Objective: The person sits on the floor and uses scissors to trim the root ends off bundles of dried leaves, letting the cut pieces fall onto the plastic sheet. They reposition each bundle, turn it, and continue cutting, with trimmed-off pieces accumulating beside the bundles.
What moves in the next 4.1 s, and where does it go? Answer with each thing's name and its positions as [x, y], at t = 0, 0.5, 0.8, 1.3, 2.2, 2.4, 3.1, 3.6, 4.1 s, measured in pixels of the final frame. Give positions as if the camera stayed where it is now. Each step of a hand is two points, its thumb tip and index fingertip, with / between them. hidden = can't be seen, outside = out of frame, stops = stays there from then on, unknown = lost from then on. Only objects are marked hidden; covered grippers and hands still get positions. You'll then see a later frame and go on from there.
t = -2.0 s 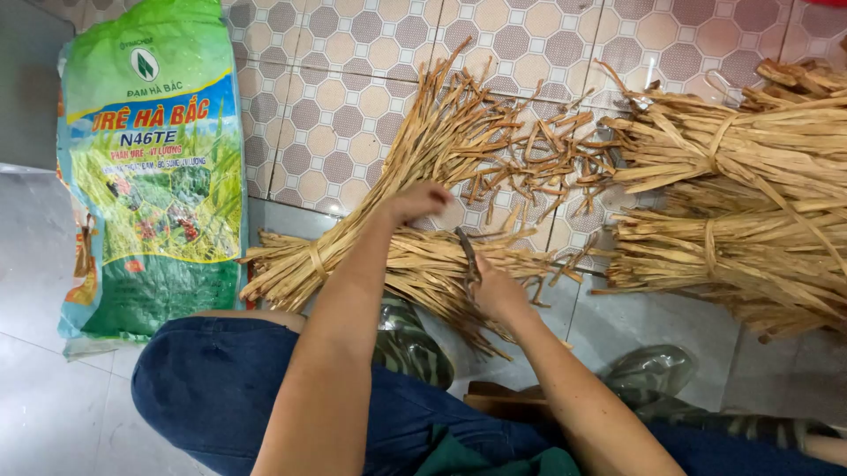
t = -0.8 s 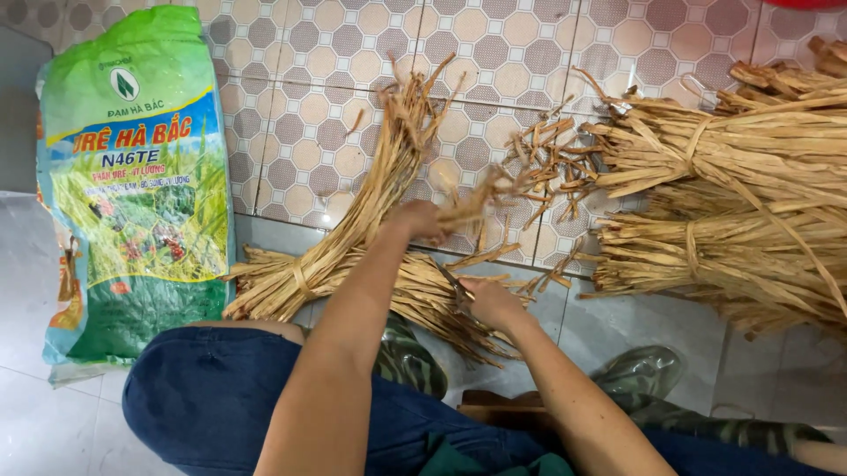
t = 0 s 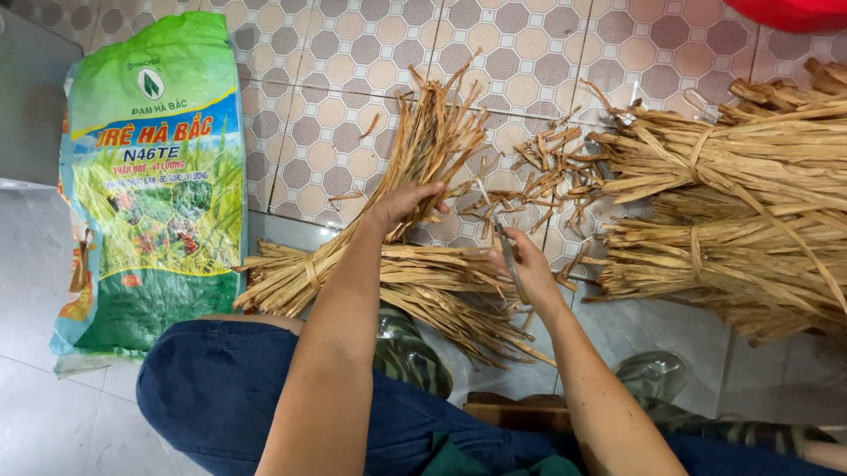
metal scissors: [504, 242] [496, 231] [496, 227] [515, 231] [517, 234] [527, 231] [530, 231] [539, 230] [515, 240]
left hand: [445, 184]/[443, 203] [460, 200]/[461, 216] [465, 209]/[465, 225] [469, 216]/[461, 230] [466, 213]/[468, 223] [466, 212]/[469, 224] [474, 235]/[456, 249] [447, 188]/[454, 200] [456, 200]/[462, 216]
right hand: [488, 252]/[496, 233] [479, 253]/[499, 221] [478, 253]/[497, 220] [499, 239]/[510, 220] [500, 246]/[508, 230] [510, 238]/[512, 231] [515, 238]/[516, 232] [527, 232]/[522, 239] [505, 250]/[502, 246]

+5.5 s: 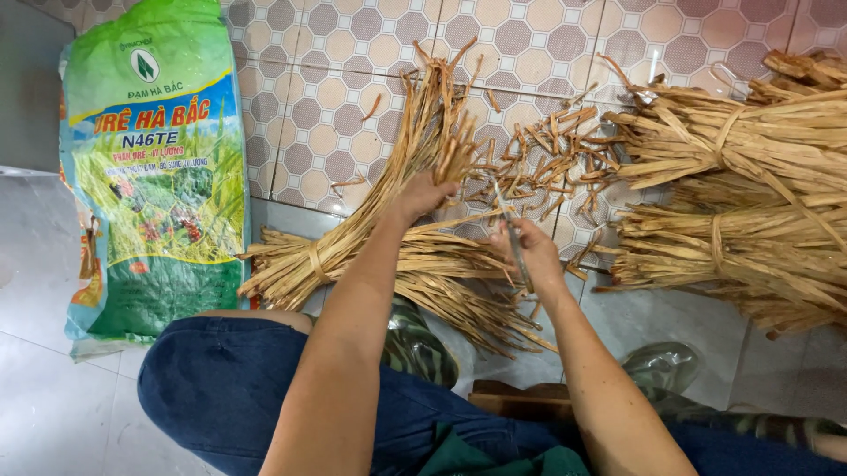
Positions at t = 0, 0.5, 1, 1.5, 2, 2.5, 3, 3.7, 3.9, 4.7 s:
metal scissors: [510, 229] [466, 251] [458, 271] [462, 263] [511, 221] [507, 217] [512, 215] [539, 210] [528, 209] [572, 191]
left hand: [460, 191]/[454, 194] [435, 195]/[442, 192] [435, 209]/[412, 178] [463, 207]/[464, 193] [464, 202]/[457, 188] [465, 175]/[466, 177] [470, 194]/[457, 201] [482, 174]/[488, 170] [486, 156]/[498, 157] [507, 190]/[508, 188]
right hand: [491, 239]/[499, 228] [473, 282]/[473, 243] [470, 294]/[461, 273] [469, 282]/[465, 261] [504, 230]/[510, 209] [492, 230]/[512, 207] [499, 235]/[517, 209] [522, 215]/[525, 207] [514, 223]/[518, 203] [555, 197]/[558, 189]

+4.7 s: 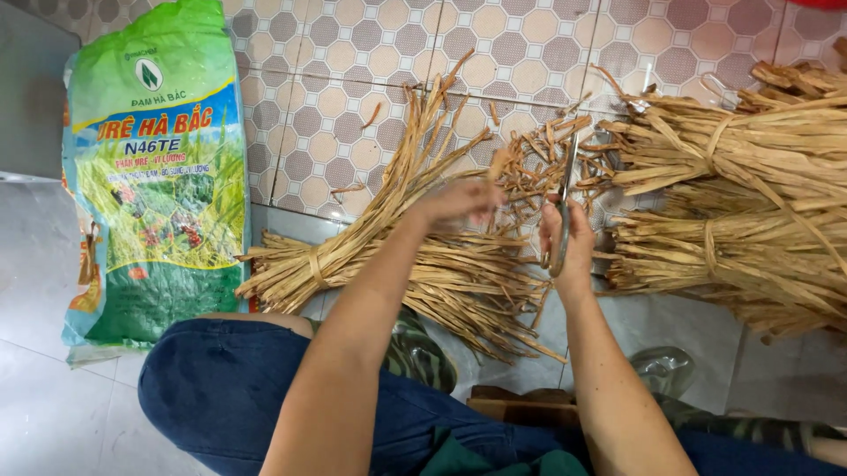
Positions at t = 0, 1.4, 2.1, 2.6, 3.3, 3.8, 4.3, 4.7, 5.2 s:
metal scissors: [562, 201] [524, 222] [454, 279] [489, 268] [507, 228] [526, 212] [519, 224] [509, 218] [506, 222]
left hand: [501, 200]/[502, 199] [455, 221]/[460, 219] [420, 209]/[399, 188] [438, 189]/[438, 180] [434, 172]/[437, 175] [439, 179]/[440, 183] [435, 175]/[437, 174] [437, 179]/[435, 177] [441, 181]/[443, 195]
right hand: [546, 206]/[549, 199] [512, 236]/[520, 221] [464, 303]/[454, 275] [467, 268]/[476, 249] [486, 239]/[500, 217] [508, 221]/[516, 205] [497, 227]/[506, 208] [489, 230]/[506, 208] [485, 236]/[504, 205]

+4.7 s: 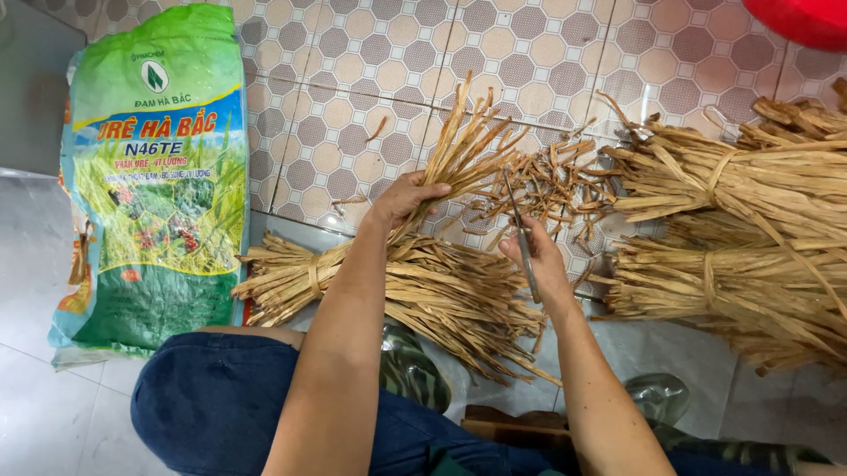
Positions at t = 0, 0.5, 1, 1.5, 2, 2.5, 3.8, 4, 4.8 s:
metal scissors: [520, 230] [517, 234] [515, 233] [522, 226] [531, 223] [533, 225] [541, 211] [563, 209] [728, 204]
tied bundle of dried leaves: [384, 268] [384, 269] [384, 269] [383, 269] [384, 271] [384, 270] [382, 266] [383, 261] [283, 90]
left hand: [449, 188]/[447, 185] [453, 190]/[454, 204] [454, 189]/[450, 196] [457, 203]/[455, 206] [464, 216]/[460, 215] [464, 219]/[454, 219] [457, 227]/[434, 172] [392, 283]/[389, 219] [270, 108]/[269, 99]
right hand: [500, 242]/[517, 220] [496, 248]/[515, 217] [494, 251]/[513, 222] [503, 245]/[513, 228] [513, 232]/[517, 229] [513, 235]/[517, 230] [518, 214]/[523, 214] [544, 206]/[544, 209] [729, 201]/[698, 191]

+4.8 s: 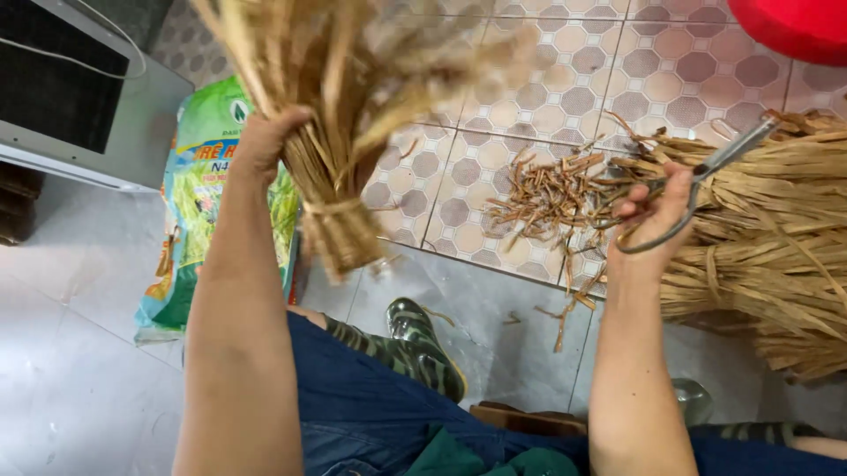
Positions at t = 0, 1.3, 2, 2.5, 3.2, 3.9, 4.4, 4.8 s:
metal scissors: [695, 178] [536, 204] [517, 197] [519, 192] [522, 196] [519, 185] [505, 212] [503, 217]
tied bundle of dried leaves: [315, 99] [394, 196] stops
left hand: [304, 112]/[303, 108] [468, 187]/[463, 158] [470, 186]/[468, 179] [474, 191]/[477, 165] [471, 195]/[480, 174] [469, 202]/[480, 186] [465, 166]/[464, 154] [466, 158]/[463, 142]
right hand: [693, 174]/[670, 171] [520, 208]/[536, 197] [505, 202]/[520, 197] [506, 201]/[521, 191] [506, 206]/[516, 203] [499, 192]/[511, 181] [490, 224]/[513, 218] [489, 229]/[509, 226]

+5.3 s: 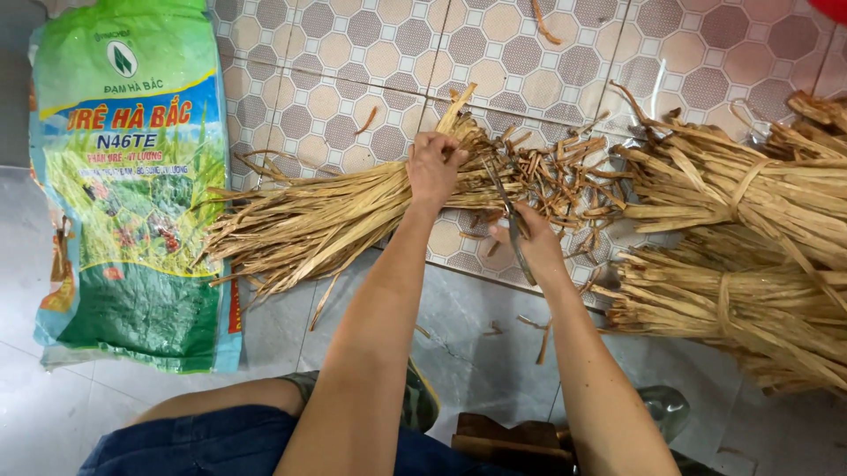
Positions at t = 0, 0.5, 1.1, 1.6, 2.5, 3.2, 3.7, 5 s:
metal scissors: [511, 213] [501, 204] [501, 217] [501, 236] [513, 215] [496, 206] [502, 207] [513, 220]
left hand: [462, 154]/[453, 151] [471, 168]/[463, 165] [460, 157]/[457, 161] [476, 171]/[444, 119] [446, 163]/[439, 158] [458, 176]/[441, 165] [464, 188]/[435, 162] [466, 182]/[456, 151]
right hand: [490, 230]/[506, 211] [478, 217]/[494, 203] [483, 231]/[508, 220] [484, 250]/[507, 249] [490, 231]/[504, 206] [477, 224]/[486, 212] [479, 217]/[492, 213] [493, 235]/[500, 226]

